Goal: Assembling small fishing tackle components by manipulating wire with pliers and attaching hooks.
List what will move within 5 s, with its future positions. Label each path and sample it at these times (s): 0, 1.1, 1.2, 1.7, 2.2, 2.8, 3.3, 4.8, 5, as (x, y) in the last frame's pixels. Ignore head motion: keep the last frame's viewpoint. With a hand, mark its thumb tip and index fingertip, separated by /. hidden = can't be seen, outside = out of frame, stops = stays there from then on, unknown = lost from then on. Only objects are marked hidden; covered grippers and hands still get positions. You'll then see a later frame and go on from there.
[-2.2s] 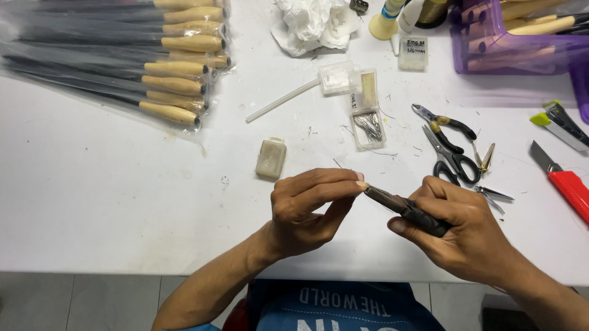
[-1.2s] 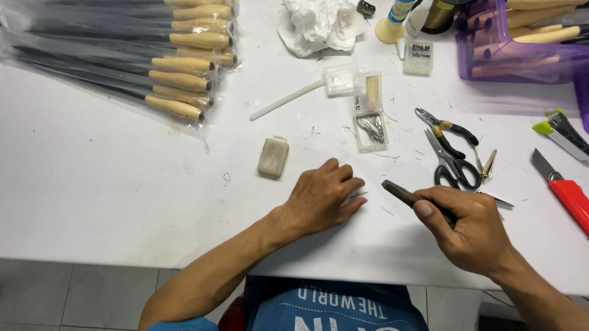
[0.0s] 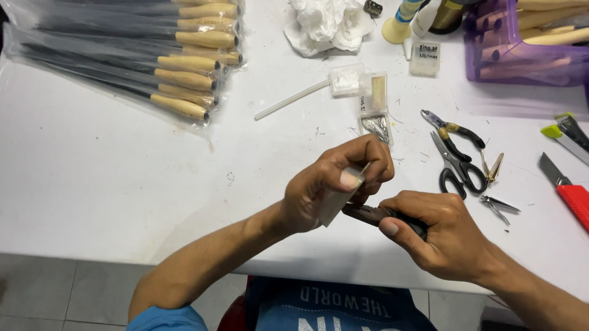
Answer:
rusty black-handled combination pliers: (387, 218) (398, 177) (400, 179) (403, 185) (402, 190) (408, 184) (408, 185) (384, 175) (380, 175)
small beige translucent plastic case: (339, 197) (262, 164) stops
long thin needle rod with pale tip: hidden (341, 200) (341, 200) (341, 200) (341, 200) (341, 200) (341, 200) (341, 200) (353, 192)
tiny metal wire piece: hidden (360, 146) (363, 146) (364, 168) (360, 173) (360, 166) (360, 174) hidden hidden
left hand: (349, 187)/(372, 179) (363, 167)/(354, 141) (368, 163)/(361, 139) (358, 173)/(358, 166) (351, 176)/(355, 171) (353, 173)/(354, 165) (349, 175)/(356, 170) (350, 202)/(344, 190) (348, 200)/(347, 195)
right hand: (383, 218)/(377, 222) (381, 189)/(429, 201) (382, 190)/(424, 205) (379, 194)/(398, 194) (382, 198)/(416, 211) (396, 174)/(429, 206) (392, 181)/(420, 202) (384, 189)/(395, 184) (381, 188)/(389, 181)

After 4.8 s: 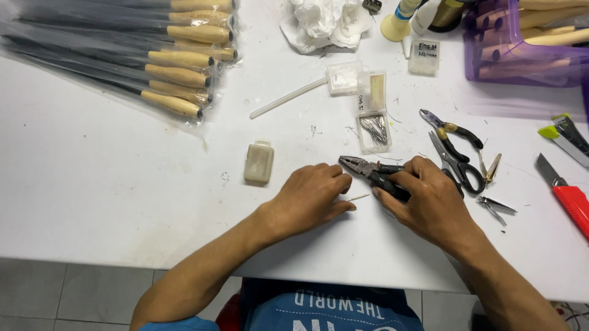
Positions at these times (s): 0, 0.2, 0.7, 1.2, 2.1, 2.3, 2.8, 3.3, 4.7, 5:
long thin needle rod with pale tip: (352, 199) (353, 198) (353, 202) (350, 179) (352, 168) (351, 165) (368, 153) (376, 155) stops
tiny metal wire piece: hidden hidden hidden hidden (379, 118) (380, 119) (392, 122) (384, 151) (383, 156) (393, 159)
left hand: (346, 203)/(341, 191) (344, 201)/(344, 195) (344, 199)/(342, 199) (340, 182)/(343, 181) (346, 173)/(350, 168) (345, 167)/(350, 161) (367, 155)/(375, 149) (371, 162)/(381, 152) (370, 163)/(382, 151) (365, 162)/(376, 149)
right hand: (381, 190)/(392, 185) (378, 188)/(386, 181) (393, 162)/(393, 157) (371, 136)/(381, 133) (383, 122)/(381, 128) (385, 124)/(383, 129) (401, 129)/(399, 130) (389, 153)/(388, 152) (390, 155)/(387, 160) (410, 150)/(401, 158)

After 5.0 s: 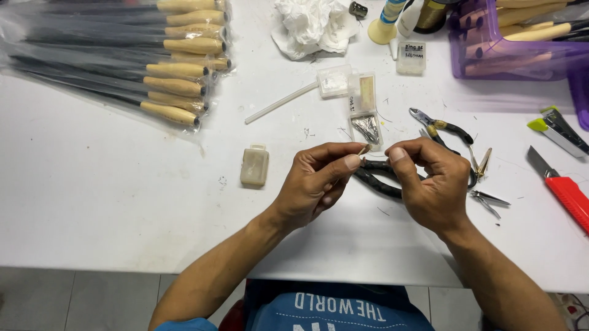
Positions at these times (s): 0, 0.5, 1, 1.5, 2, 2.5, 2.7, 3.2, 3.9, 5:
rusty black-handled combination pliers: (374, 173) (374, 173) (374, 173) (374, 173) (374, 173) (368, 170) (367, 172) (388, 167) (395, 179) (389, 186)
long thin needle rod with pale tip: (361, 154) (360, 154) (364, 179) (346, 186) (364, 176) (311, 131) (307, 127) (328, 152) (343, 166) (319, 139)
tiny metal wire piece: (380, 155) (376, 155) (374, 177) (373, 177) (377, 174) (323, 119) (319, 116) (339, 144) (354, 166) (349, 171)
left hand: (353, 159)/(363, 146) (353, 167)/(362, 151) (359, 178)/(382, 167) (361, 174)/(378, 165) (363, 176)/(380, 166) (319, 134)/(321, 118) (312, 132)/(313, 114) (330, 155)/(330, 143) (341, 170)/(344, 162) (335, 164)/(340, 164)
right hand: (396, 145)/(388, 154) (392, 149)/(386, 155) (378, 177)/(371, 164) (377, 171)/(371, 167) (382, 169)/(376, 172) (367, 188)/(372, 158) (369, 186)/(369, 159) (373, 185)/(408, 163) (378, 194)/(415, 198) (374, 205)/(402, 208)

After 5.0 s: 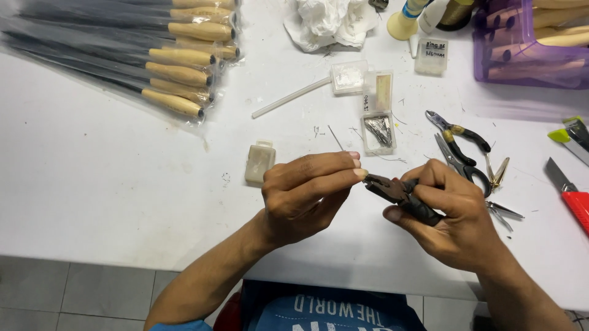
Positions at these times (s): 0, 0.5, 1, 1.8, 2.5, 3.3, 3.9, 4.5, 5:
rusty black-handled combination pliers: (407, 196) (413, 191) (405, 201) (404, 197) (409, 186) (363, 200) (365, 200) (387, 175) (389, 178)
small beige translucent plastic case: (260, 164) (260, 164) (260, 164) (260, 164) (284, 172) (313, 181) (292, 160) (279, 146) (266, 157)
long thin needle rod with pale tip: (341, 146) (338, 148) (335, 150) (331, 148) (322, 209) stops
tiny metal wire piece: (365, 178) (361, 175) (363, 175) (367, 176) hidden hidden hidden hidden (355, 146)
left hand: (353, 172)/(360, 173) (351, 171)/(357, 174) (348, 169)/(358, 172) (354, 169)/(363, 171) (309, 147)/(275, 140) (319, 163)/(343, 167) (347, 168)/(339, 163) (289, 141)/(269, 114) (354, 156)/(355, 140)
right hand: (387, 213)/(417, 219) (400, 181)/(437, 214) (385, 217)/(410, 225) (410, 201)/(390, 203) (413, 189)/(395, 185) (363, 198)/(359, 209) (346, 195)/(353, 214) (376, 181)/(400, 168) (372, 187)/(401, 209)

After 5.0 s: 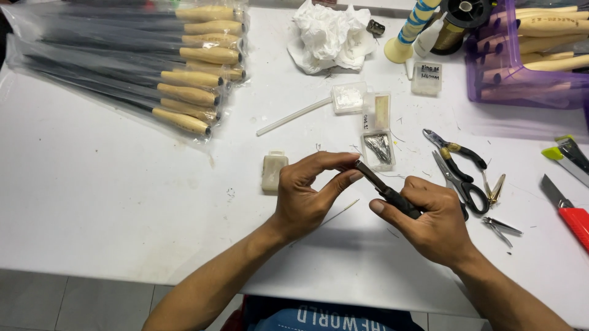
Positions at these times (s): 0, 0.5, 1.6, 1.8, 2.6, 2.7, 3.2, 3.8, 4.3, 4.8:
rusty black-handled combination pliers: (390, 194) (397, 197) (403, 194) (403, 195) (387, 196) (388, 196) (385, 187) stops
long thin needle rod with pale tip: (326, 222) (326, 222) (326, 222) (326, 222) (326, 222) (326, 222) (326, 222) (320, 213) (350, 187) (353, 183)
tiny metal wire piece: (357, 163) (359, 180) (357, 176) (355, 179) hidden hidden hidden hidden hidden hidden
left hand: (356, 172)/(357, 158) (351, 186)/(354, 176) (350, 179)/(353, 172) (351, 183)/(355, 174) (306, 147)/(309, 152) (304, 150)/(313, 150) (344, 208)/(335, 192) (340, 210)/(344, 204) (348, 188)/(349, 182) (352, 184)/(354, 179)
right hand: (374, 202)/(402, 224) (375, 206)/(402, 216) (390, 184)/(416, 217) (381, 194)/(416, 217) (378, 210)/(406, 212) (378, 208)/(406, 211) (383, 204)/(399, 202) (390, 159)/(390, 154) (379, 148)/(383, 149) (391, 147)/(389, 150)

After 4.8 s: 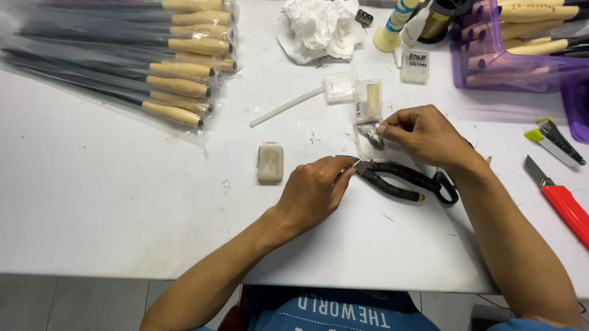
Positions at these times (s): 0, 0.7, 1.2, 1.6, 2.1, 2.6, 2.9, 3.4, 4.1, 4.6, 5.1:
long thin needle rod with pale tip: (352, 165) (366, 157) (378, 160) (381, 163) (370, 159) (367, 158) (378, 171) (376, 178) (376, 179) (341, 140) (342, 142)
tiny metal wire piece: (377, 128) (375, 155) (379, 162) (381, 165) (387, 167) (382, 166) (383, 180) (378, 186) (383, 179) (345, 131) (347, 135)
left hand: (349, 170)/(351, 165) (355, 167)/(365, 160) (363, 174)/(379, 157) (365, 177)/(383, 162) (359, 171)/(369, 157) (358, 172)/(367, 156) (367, 180)/(381, 169) (369, 182)/(389, 174) (375, 183)/(388, 169) (336, 146)/(342, 131) (337, 151)/(344, 133)
right hand: (385, 134)/(382, 137) (381, 163)/(381, 155) (382, 165)/(391, 154) (382, 167)/(392, 158) (404, 161)/(403, 154) (399, 163)/(398, 156) (393, 175)/(382, 159) (383, 180)/(374, 173) (385, 176)/(376, 182) (380, 182)/(384, 160) (385, 176)/(385, 161)

